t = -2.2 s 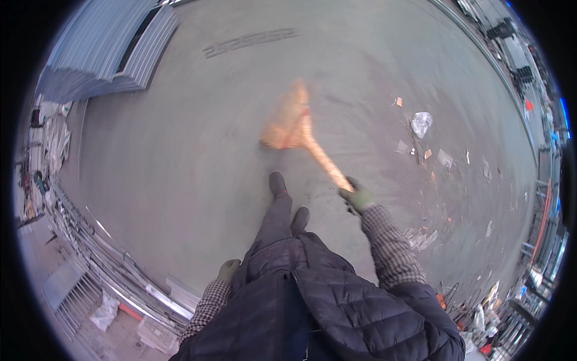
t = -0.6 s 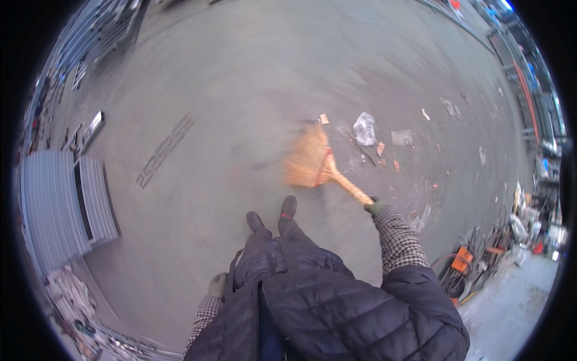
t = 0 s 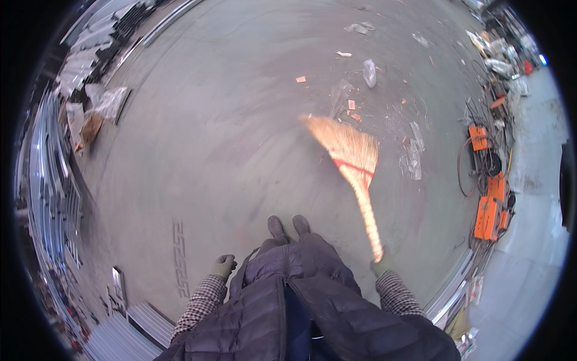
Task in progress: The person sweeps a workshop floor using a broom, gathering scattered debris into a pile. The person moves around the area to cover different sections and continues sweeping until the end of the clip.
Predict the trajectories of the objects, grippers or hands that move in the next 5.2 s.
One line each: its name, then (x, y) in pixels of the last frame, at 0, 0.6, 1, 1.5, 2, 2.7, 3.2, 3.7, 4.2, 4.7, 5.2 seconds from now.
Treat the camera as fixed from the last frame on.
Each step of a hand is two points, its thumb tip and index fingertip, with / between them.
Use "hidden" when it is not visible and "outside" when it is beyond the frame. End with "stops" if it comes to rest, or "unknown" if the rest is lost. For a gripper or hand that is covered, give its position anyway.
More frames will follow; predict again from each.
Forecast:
straw broom: (355, 173) (350, 167) (378, 77) (379, 101) (382, 209) (422, 108) (420, 128) (437, 239) (426, 208) (454, 115) (449, 214)
crumpled clear plastic bag: (370, 72) (379, 65) (384, 54) (403, 38) (403, 44) stops
long clear plastic wrap: (413, 153) (413, 153) (413, 153) (413, 153) (413, 153) (432, 100) (436, 71) (423, 73) stops
small square cardboard scrap: (352, 105) (352, 105) (370, 60) (381, 45) stops
left hand: (232, 256)/(233, 259) (213, 242)/(214, 247) (244, 237)/(245, 245) (252, 218)/(251, 226) (265, 199)/(261, 203) (307, 232)/(302, 239) (317, 211)/(311, 218) (346, 175)/(339, 178) (354, 185)/(347, 190) (365, 187)/(358, 192) (373, 154)/(365, 158)
right hand: (373, 260)/(382, 247) (338, 224)/(351, 218) (379, 108)/(388, 109) (375, 147)/(385, 144) (365, 263)/(377, 259) (418, 138)/(422, 138) (412, 169)/(416, 167) (419, 247)/(416, 249) (410, 192)/(411, 197) (449, 136)/(446, 137) (437, 207)/(435, 211)

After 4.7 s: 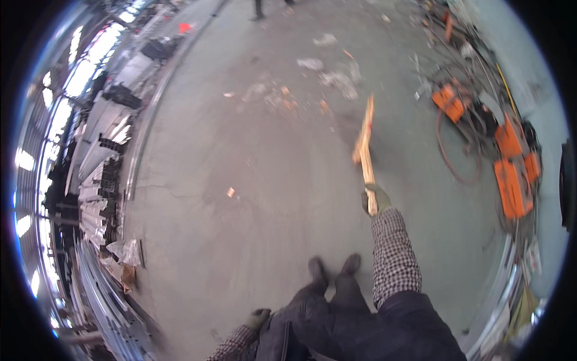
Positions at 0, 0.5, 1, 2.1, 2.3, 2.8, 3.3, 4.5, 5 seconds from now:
straw broom: (364, 146) (415, 274) (331, 174) (390, 145) (373, 99) (459, 163) (399, 107) (368, 51) (373, 38)
thin metal strip with white cord loop: (418, 79) (418, 79) (418, 79) (418, 79) (418, 79) (418, 79) (418, 79) (395, 55) (384, 40)
left hand: (269, 309)/(270, 311) (269, 276)/(269, 278) (253, 271)/(254, 275) (285, 242)/(286, 245) (285, 221)/(285, 226) (310, 179)/(309, 185) (322, 180)/(322, 189) (355, 156)/(357, 165) (357, 135)/(358, 144)
right hand: (367, 187)/(366, 189) (390, 277)/(393, 278) (326, 214)/(327, 214) (370, 169)/(372, 172) (375, 136)/(375, 136) (435, 176)/(439, 179) (378, 121)/(379, 126) (368, 66)/(371, 69) (389, 56)/(390, 58)

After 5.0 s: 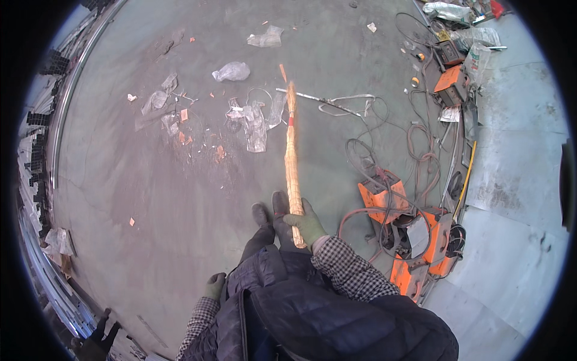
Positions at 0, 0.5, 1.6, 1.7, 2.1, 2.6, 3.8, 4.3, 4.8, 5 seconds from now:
straw broom: (291, 144) (326, 121) (339, 87) (325, 73) (399, 119) (364, 97) (291, 58) (345, 164) (318, 129) (306, 92)
crumpled clear plastic bag: (232, 71) (232, 71) (232, 71) (232, 71) (232, 71) (232, 71) (229, 60) stops
long clear plastic wrap: (254, 121) (254, 121) (254, 121) (254, 121) (254, 121) (254, 121) (251, 93) (259, 107) stops
thin metal strip with white cord loop: (329, 103) (329, 103) (385, 59) (387, 60) (390, 72) (378, 71) stops
left hand: (222, 274)/(224, 274) (214, 243)/(215, 243) (249, 228)/(250, 234) (244, 218)/(243, 223) (239, 197)/(238, 202) (248, 200)/(246, 206) (217, 176)/(216, 183) (239, 158)/(235, 163) (216, 174)/(213, 179) (218, 175)/(215, 180)
right hand: (286, 218)/(295, 199) (310, 177)/(323, 164) (309, 121)/(316, 120) (312, 119)/(320, 116) (364, 156)/(369, 160) (339, 126)/(346, 127) (268, 111)/(278, 108) (311, 196)/(307, 200) (263, 146)/(273, 153) (273, 143)/(288, 142)

